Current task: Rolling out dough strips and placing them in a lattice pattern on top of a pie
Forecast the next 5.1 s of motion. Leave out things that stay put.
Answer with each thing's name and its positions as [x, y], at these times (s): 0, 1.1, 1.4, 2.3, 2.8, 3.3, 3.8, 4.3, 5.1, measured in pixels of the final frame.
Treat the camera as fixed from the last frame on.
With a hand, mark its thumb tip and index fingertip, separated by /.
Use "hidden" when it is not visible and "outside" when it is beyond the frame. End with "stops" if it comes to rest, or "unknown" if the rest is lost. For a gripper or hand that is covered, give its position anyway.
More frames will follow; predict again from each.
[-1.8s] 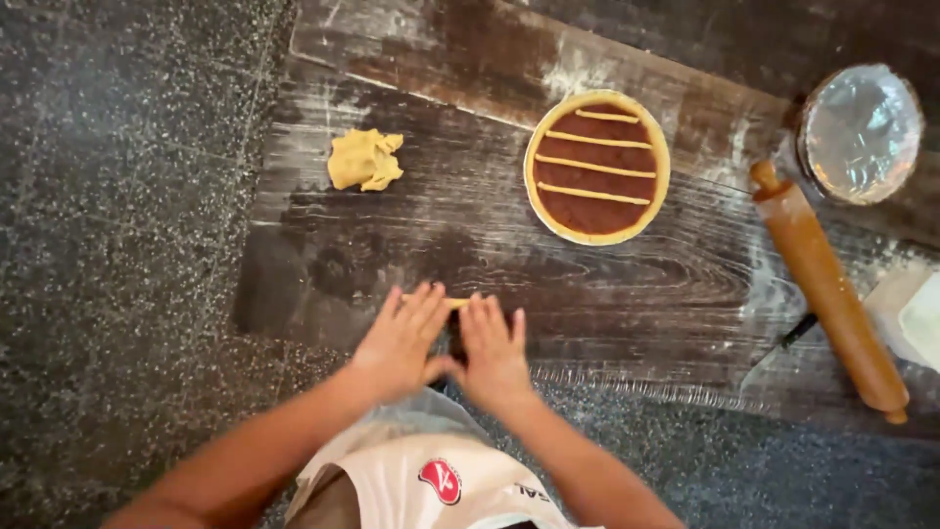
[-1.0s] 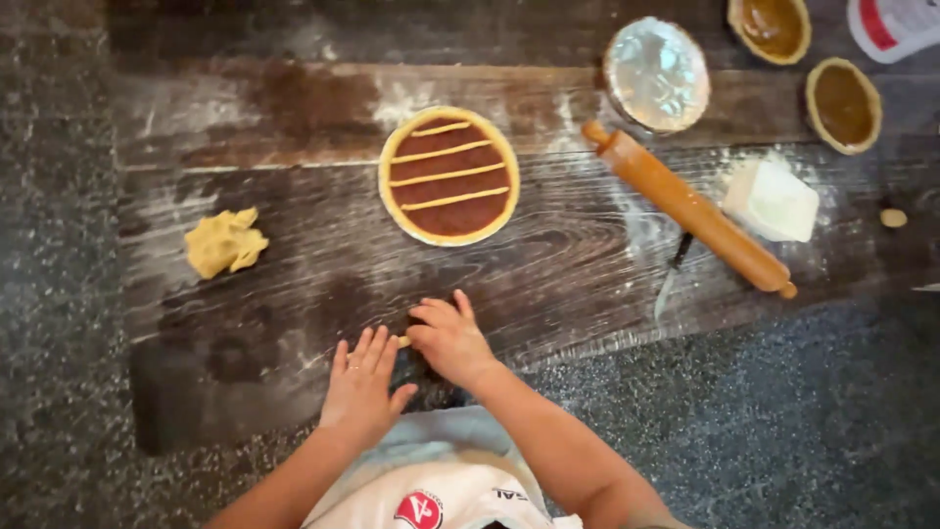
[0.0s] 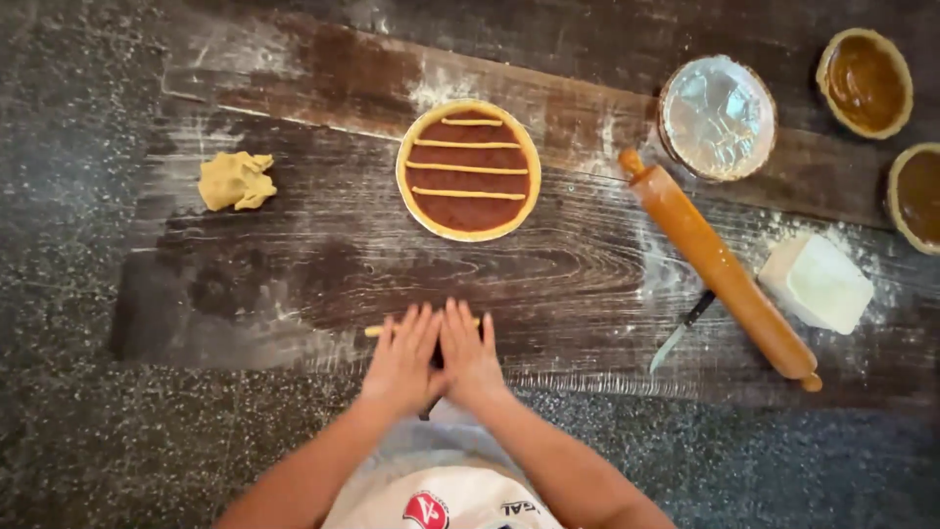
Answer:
thin dough strip: [423, 326] [418, 318] [421, 312] [418, 334] [467, 337] [472, 329] [472, 337] [485, 325] [528, 318]
left hand: [457, 376]/[438, 317] [441, 353]/[429, 295] [430, 333]/[416, 287] [454, 402]/[443, 342] [460, 394]/[451, 336] [486, 390]/[472, 336] [474, 409]/[467, 347] [464, 369]/[453, 312] [527, 333]/[532, 317]
right hand: [431, 363]/[441, 315] [419, 348]/[432, 296] [430, 331]/[451, 283] [452, 392]/[481, 342] [475, 389]/[500, 339] [472, 390]/[489, 338] [463, 394]/[486, 343] [498, 358]/[534, 315] [564, 317]/[562, 309]

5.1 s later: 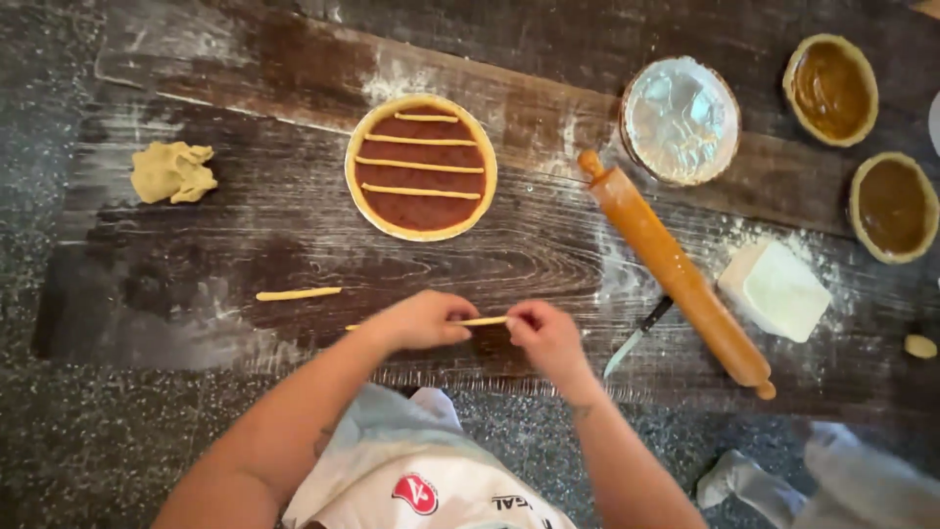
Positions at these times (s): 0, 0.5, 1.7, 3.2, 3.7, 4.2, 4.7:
round pie with red filling: [420, 168] [420, 168] [420, 168] [420, 168] [420, 168] [455, 147] [453, 155]
thin dough strip: [473, 322] [417, 223] [498, 167] stops
thin dough strip: [298, 294] [298, 294] [298, 294] [421, 286] [432, 281] [431, 274] [436, 273]
short curved dough strip: hidden hidden [334, 211] [217, 217] stops
left hand: [471, 337]/[478, 320] [373, 225]/[376, 223] [339, 195]/[335, 188] [417, 352]/[412, 296] [419, 328]/[416, 271] [398, 98]/[404, 111] [447, 341]/[435, 279]
right hand: [510, 321]/[509, 313] [458, 216]/[459, 211] [448, 172]/[454, 163] [437, 319]/[439, 279] [438, 317]/[457, 274] [536, 129]/[512, 138] [424, 336]/[437, 284]

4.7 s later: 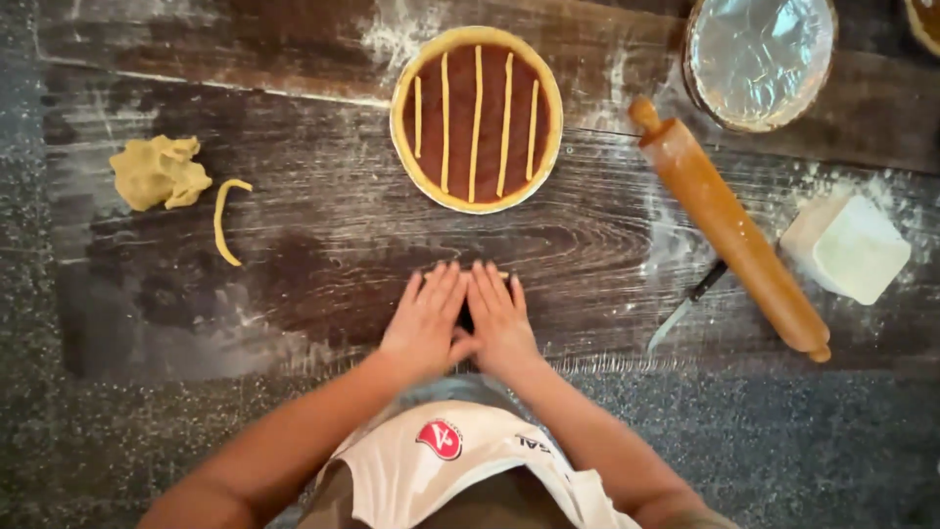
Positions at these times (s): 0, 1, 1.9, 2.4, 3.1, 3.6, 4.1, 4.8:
thin dough strip: [467, 275] [488, 294] [472, 294] [478, 275] [485, 171] [471, 135] [469, 135] [467, 128]
left hand: [484, 345]/[465, 276] [494, 341]/[480, 288] [485, 330]/[467, 270] [462, 295]/[433, 238] [431, 192]/[438, 187] [418, 133]/[417, 131] [404, 128]/[403, 131] [385, 147]/[400, 133]
right hand: [456, 332]/[467, 279] [477, 336]/[497, 281] [471, 322]/[480, 268] [503, 282]/[525, 240] [557, 167]/[555, 156] [539, 134]/[540, 131] [534, 139]/[541, 133] [420, 144]/[420, 136]

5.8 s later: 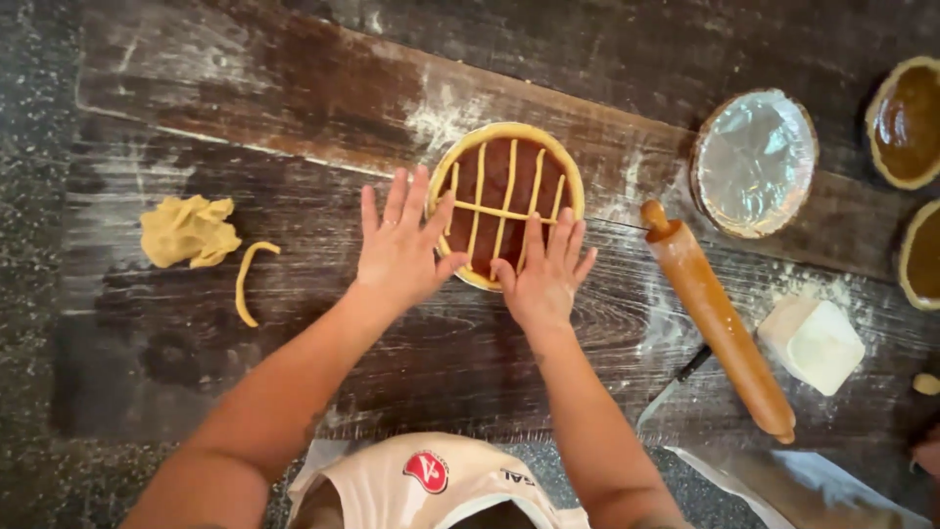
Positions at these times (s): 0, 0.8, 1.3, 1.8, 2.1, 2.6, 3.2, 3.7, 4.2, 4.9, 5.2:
lump of yellow dough: [188, 231] [188, 231] [204, 231] [212, 230] [181, 238] stops
long dough rope: hidden hidden hidden [267, 212] [315, 293] outside hidden hidden [230, 55] [403, 390] [403, 387]
left hand: [470, 261]/[451, 199] [246, 300]/[220, 287] [218, 265]/[163, 205] [220, 246]/[196, 212] [259, 278]/[268, 249] [488, 493]/[496, 391] [450, 483]/[500, 461] [209, 50]/[192, 61] [255, 79]/[213, 15] [395, 405]/[410, 373] [398, 392]/[409, 342]
right hand: [490, 263]/[535, 219] [437, 289]/[440, 256] [223, 196]/[219, 185] [260, 211]/[256, 187] [288, 308]/[278, 276] outside outside/[492, 477] [510, 342]/[508, 335] [518, 343]/[508, 338] [465, 370]/[467, 355] [378, 399]/[414, 346]

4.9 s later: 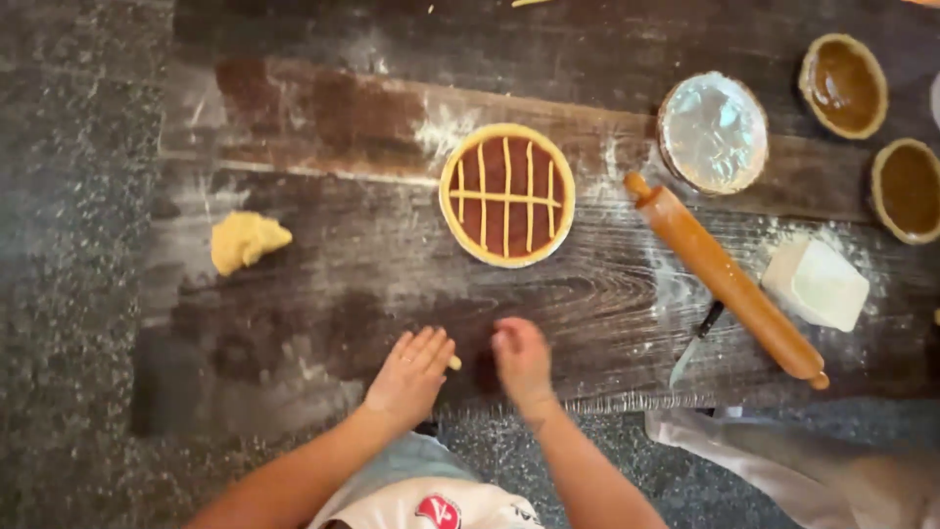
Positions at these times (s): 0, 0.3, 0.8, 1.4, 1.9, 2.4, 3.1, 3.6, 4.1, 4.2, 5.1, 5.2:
long dough rope: [448, 361] [447, 358] [446, 352] [445, 346] [442, 346] [440, 346] [444, 378] [443, 375] [453, 339] [444, 375] [451, 302] [452, 311]
left hand: [443, 378]/[453, 344] [444, 362]/[448, 314] [461, 425]/[445, 357] [459, 371]/[432, 316] [456, 367]/[435, 309] [447, 376]/[434, 323] [451, 448]/[439, 387] [454, 460]/[441, 390] [471, 374]/[458, 318] [462, 432]/[445, 373] [392, 264]/[351, 219] [396, 289]/[362, 237]
right hand: [501, 335]/[501, 324] [428, 364]/[453, 316] [436, 404]/[449, 353] [437, 366]/[465, 308] [428, 353]/[432, 309] [437, 369]/[449, 315] [462, 428]/[493, 376] [462, 434]/[487, 376] [449, 366]/[467, 310] [457, 419]/[479, 364] [547, 280]/[591, 261] [540, 296]/[582, 270]

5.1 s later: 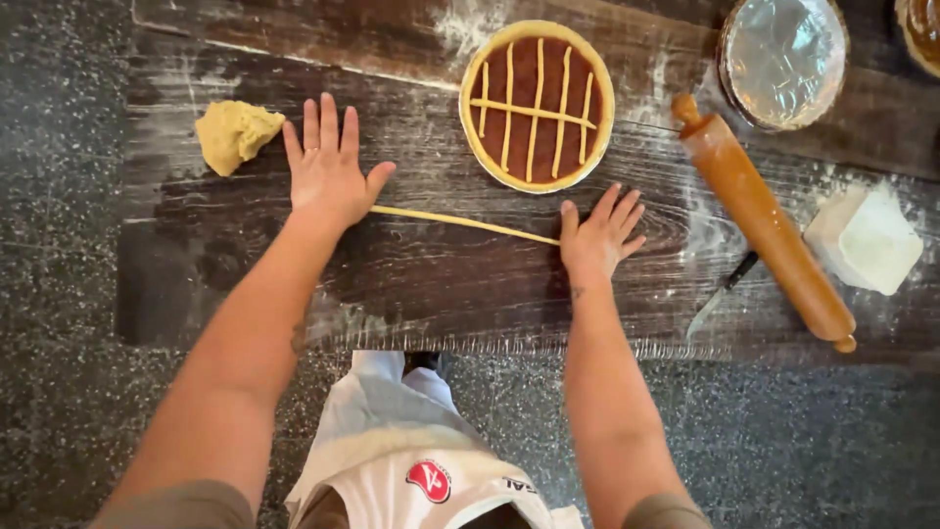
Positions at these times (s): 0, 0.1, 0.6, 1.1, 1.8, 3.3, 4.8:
long dough rope: [458, 220] [458, 231] [438, 279] [437, 288] [440, 282] [519, 69] [478, 80]
left hand: [395, 170]/[349, 113] [397, 199]/[361, 137] [474, 372]/[460, 302] [466, 376]/[447, 306] [442, 341]/[427, 278] [483, 68]/[477, 68] [479, 101]/[476, 91]
right hand: [566, 206]/[617, 188] [556, 222]/[607, 197] [445, 360]/[465, 300] [451, 364]/[464, 303] [490, 333]/[516, 281] [597, 81]/[598, 76] [514, 71]/[510, 63]

